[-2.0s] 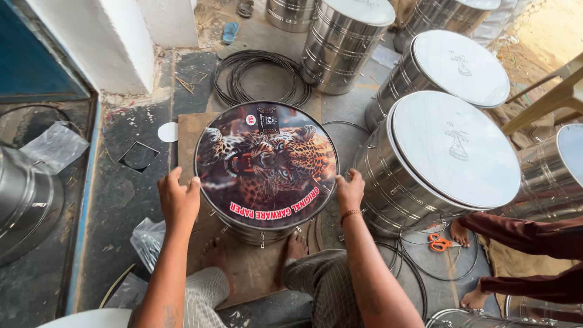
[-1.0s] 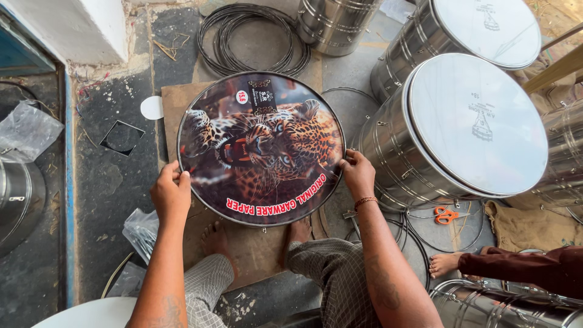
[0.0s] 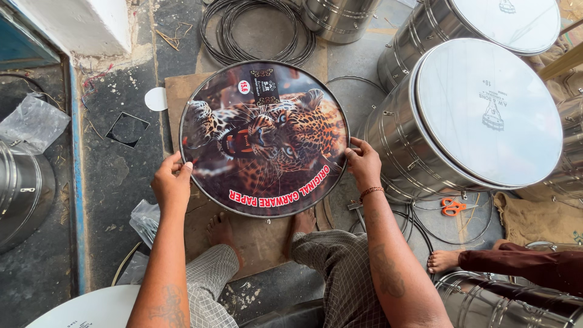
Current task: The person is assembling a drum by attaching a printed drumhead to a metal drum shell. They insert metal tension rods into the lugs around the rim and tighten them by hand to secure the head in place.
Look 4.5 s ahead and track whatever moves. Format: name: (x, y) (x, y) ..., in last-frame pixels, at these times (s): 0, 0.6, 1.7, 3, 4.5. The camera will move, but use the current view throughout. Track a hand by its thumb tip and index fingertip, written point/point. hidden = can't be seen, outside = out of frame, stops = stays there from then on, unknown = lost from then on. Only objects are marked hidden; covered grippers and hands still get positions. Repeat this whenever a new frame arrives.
leopard-print drumhead with metal rim: (264, 138) (265, 139) (276, 136) (268, 136) (268, 136)
bunch of metal tension rods: hidden hidden hidden (141, 233) (273, 110)
left hand: (189, 165)/(179, 154) (189, 164)/(179, 153) (157, 152)/(151, 147) (139, 240)/(118, 231) (285, 120)/(286, 101)
right hand: (346, 150)/(350, 139) (347, 150)/(350, 139) (352, 148)/(359, 138) (354, 140)/(352, 136) (357, 141)/(361, 133)

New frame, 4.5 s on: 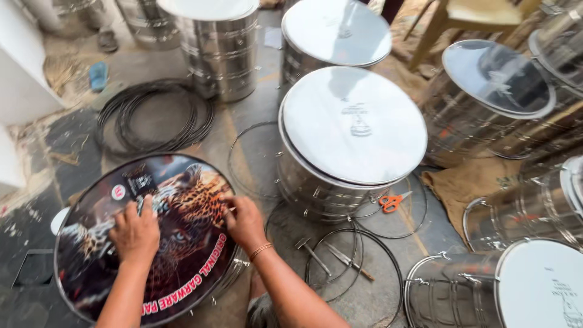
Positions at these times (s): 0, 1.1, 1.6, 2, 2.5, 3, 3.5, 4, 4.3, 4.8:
leopard-print drumhead with metal rim: (148, 239) (126, 255) (114, 271) stops
bunch of metal tension rods: (148, 206) (108, 248) stops
single hooked metal tension rod: hidden hidden hidden hidden (130, 287) (74, 280) (31, 292) (37, 289) (38, 292) (60, 269)
left hand: (157, 216)/(151, 197) (97, 318)/(102, 323) unknown
right hand: (226, 210)/(227, 201) (223, 205)/(219, 211) (225, 221)/(231, 215) (244, 188)/(243, 181) (150, 283)/(148, 279) (100, 305)/(100, 268) outside outside outside outside/(125, 311)

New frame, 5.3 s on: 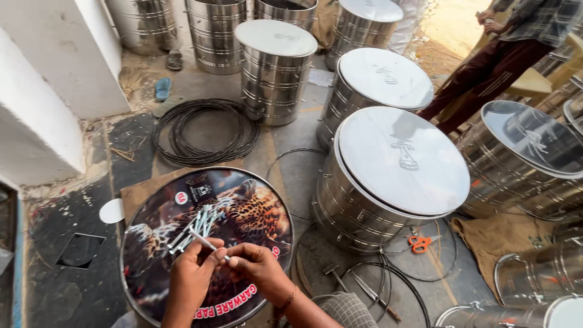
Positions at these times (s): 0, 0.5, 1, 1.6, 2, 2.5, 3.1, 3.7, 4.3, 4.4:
single hooked metal tension rod: (210, 245) (198, 251) (198, 248) (210, 252) (215, 250) (234, 244) (228, 256) (221, 253) stops
left hand: (222, 249)/(220, 246) (208, 248)/(208, 248) (212, 247)/(211, 249) (216, 247)/(215, 249) (220, 245)/(216, 247) (240, 250)/(234, 250) (233, 260)/(227, 260) (228, 252)/(225, 254) stops
right hand: (232, 258)/(226, 256) (226, 277)/(223, 254) (245, 270)/(230, 261) (248, 272)/(235, 264) (249, 272)/(238, 266) (246, 277)/(249, 267) (232, 293)/(233, 277) (232, 282)/(233, 273) (227, 289)/(233, 275) (226, 286)/(228, 278)

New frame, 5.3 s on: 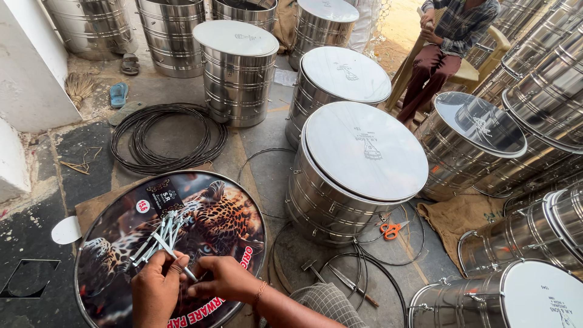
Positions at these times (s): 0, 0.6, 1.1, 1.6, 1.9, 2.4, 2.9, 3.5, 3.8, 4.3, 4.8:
single hooked metal tension rod: (175, 257) (177, 255) (211, 263) (273, 269) (264, 270) (259, 271) (258, 273) (261, 276) (256, 276) stops
left hand: (185, 257)/(181, 261) (188, 256)/(185, 258) (202, 274)/(203, 273) (216, 268)/(200, 257) (222, 270)/(208, 258) (248, 278)/(235, 269) (262, 278)/(251, 269) (262, 268)/(250, 261) (257, 263)/(250, 260) stops
right hand: (191, 294)/(198, 283) (199, 298)/(212, 282) (212, 266)/(213, 262) (273, 272)/(279, 265) (268, 269)/(273, 263) (263, 274)/(267, 266) (277, 256)/(274, 254) (261, 283)/(263, 277) (255, 286)/(256, 277) stops

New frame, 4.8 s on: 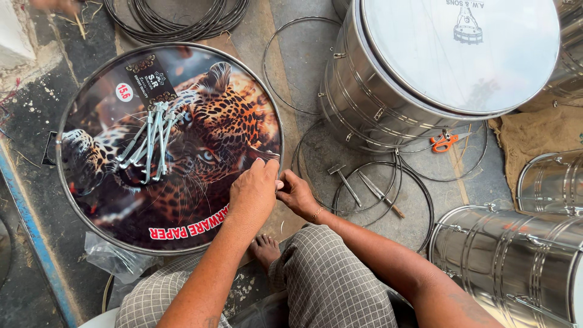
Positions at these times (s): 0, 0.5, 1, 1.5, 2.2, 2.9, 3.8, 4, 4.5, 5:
left hand: (281, 181)/(270, 174) (281, 182)/(271, 171) (283, 193)/(272, 178) (286, 198)/(272, 186) (280, 195)/(271, 185) (282, 198)/(268, 190) stops
right hand: (272, 193)/(279, 185) (273, 195)/(277, 185) (270, 194)/(277, 190) (271, 196)/(277, 194) (271, 199)/(275, 195) (272, 203)/(277, 198) (271, 203)/(276, 198) (271, 203)/(273, 196) (270, 210)/(276, 201) (271, 197)/(278, 191)

